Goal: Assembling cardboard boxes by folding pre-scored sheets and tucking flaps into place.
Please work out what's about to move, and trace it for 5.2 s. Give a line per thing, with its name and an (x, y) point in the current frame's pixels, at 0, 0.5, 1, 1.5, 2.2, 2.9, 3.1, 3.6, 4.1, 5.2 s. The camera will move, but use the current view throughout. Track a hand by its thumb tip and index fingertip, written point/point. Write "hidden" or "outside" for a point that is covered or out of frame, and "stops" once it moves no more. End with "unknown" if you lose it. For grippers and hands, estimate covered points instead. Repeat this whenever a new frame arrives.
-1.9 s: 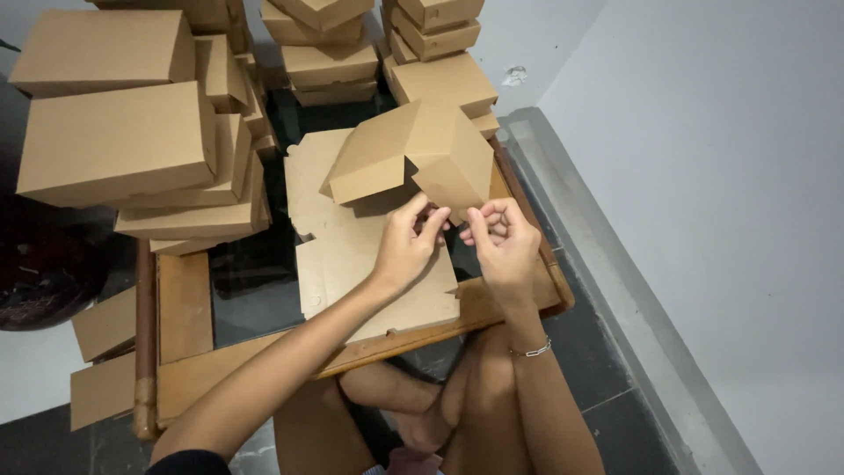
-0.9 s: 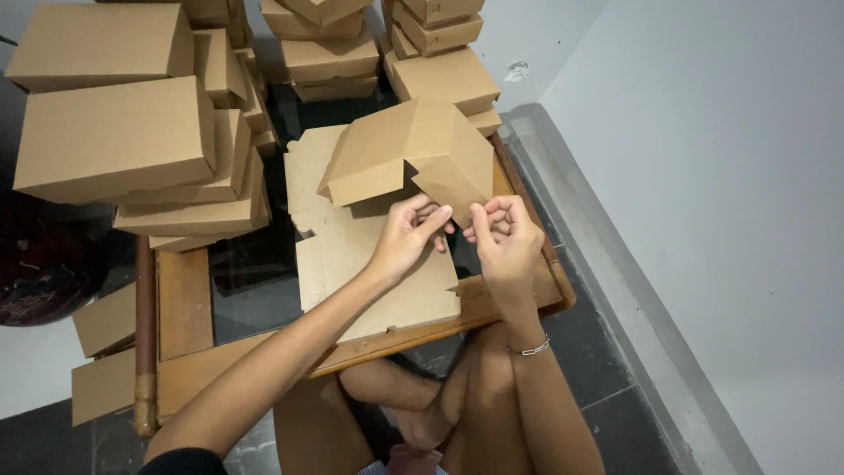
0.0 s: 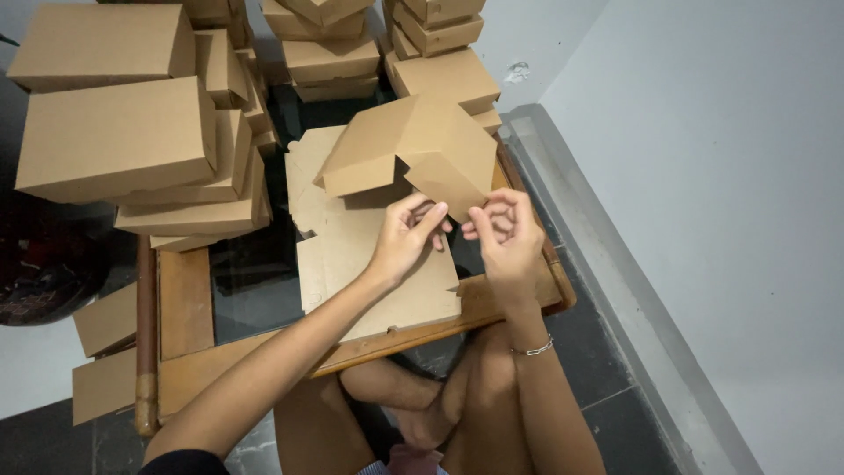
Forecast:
partly folded brown cardboard box: (414, 149) (420, 148) (415, 158) (427, 151) (411, 160) (413, 159) (410, 163) (409, 167) (411, 162) (423, 143)
left hand: (444, 205)/(453, 202) (444, 209)/(449, 197) (452, 213)/(452, 224) (448, 212)/(454, 211) (451, 215)/(463, 218) (448, 210)/(456, 222) (447, 209)/(455, 225) (450, 216)/(455, 236) (443, 211)/(447, 231) (449, 238)/(439, 246)
right hand: (477, 207)/(487, 199) (485, 208)/(493, 194) (477, 212)/(482, 204) (482, 206)/(516, 171) (479, 213)/(467, 229) (470, 220)/(466, 223) (469, 219)/(463, 221) (483, 212)/(477, 213) (464, 226)/(461, 239) (437, 236)/(486, 187)

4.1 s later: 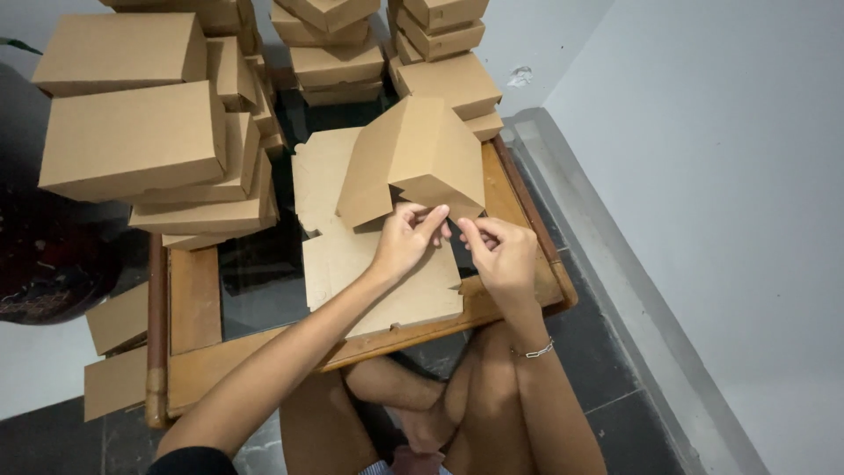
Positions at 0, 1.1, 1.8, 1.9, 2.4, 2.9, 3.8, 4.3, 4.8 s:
partly folded brown cardboard box: (413, 161) (424, 142) (489, 138) (482, 139) (492, 139) (443, 148) (406, 164) (446, 146) (416, 179)
left hand: (444, 208)/(449, 228) (451, 235)/(441, 243) (456, 217)/(450, 217) (454, 215)/(447, 221) (457, 212)/(447, 224) (444, 208)/(452, 219) (439, 206)/(452, 204) (428, 212)/(432, 218) (396, 242)/(404, 247)
right hand: (465, 222)/(462, 236) (437, 232)/(484, 183) (519, 205)/(553, 183) (522, 202)/(554, 175) (509, 197)/(537, 161) (483, 193)/(471, 189) (452, 200)/(456, 194) (475, 194)/(466, 193) (433, 217)/(433, 215)

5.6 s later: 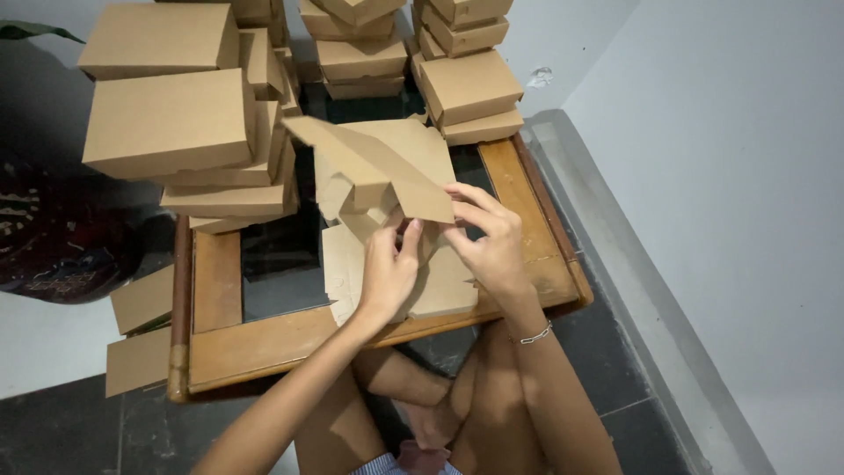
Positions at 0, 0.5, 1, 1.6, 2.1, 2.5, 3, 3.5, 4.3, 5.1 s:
partly folded brown cardboard box: (382, 182) (406, 145) (413, 170) (415, 174) (417, 174) (417, 174) (416, 174) (412, 179) (392, 179) (401, 166)
left hand: (414, 223)/(424, 231) (427, 167)/(435, 174) (429, 189)/(439, 194) (431, 192)/(438, 177) (432, 193)/(437, 172) (434, 194)/(440, 172) (436, 197)/(445, 180) (449, 211)/(458, 216) (449, 219)/(445, 205) (438, 184)/(423, 219)
right hand: (438, 217)/(435, 211) (447, 159)/(442, 153) (455, 186)/(446, 175) (458, 190)/(473, 159) (456, 193)/(471, 168) (455, 195)/(471, 173) (455, 196)/(467, 174) (450, 199)/(460, 179) (455, 191)/(453, 186) (450, 189)/(453, 172)

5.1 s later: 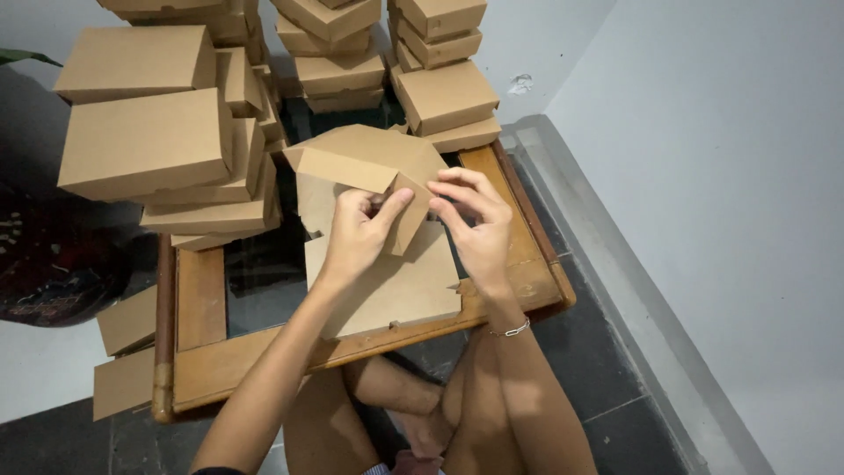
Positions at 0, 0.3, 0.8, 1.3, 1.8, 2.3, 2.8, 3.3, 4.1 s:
partly folded brown cardboard box: (380, 174) (378, 177) (358, 167) (403, 206) (399, 188) (403, 177) (405, 180) (397, 175) (405, 192)
left hand: (418, 190)/(405, 226) (400, 199)/(398, 191) (414, 237)/(418, 226) (388, 255)/(395, 247) (404, 217)/(413, 196) (388, 178)/(390, 166) (359, 156)/(371, 161) (436, 206)/(419, 168) (418, 179)/(421, 200)
right hand: (430, 195)/(431, 179) (417, 202)/(419, 193) (473, 177)/(448, 157) (506, 184)/(473, 145) (479, 218)/(476, 143) (481, 202)/(478, 143) (474, 189)/(476, 159) (461, 194)/(468, 155) (447, 202)/(449, 189)

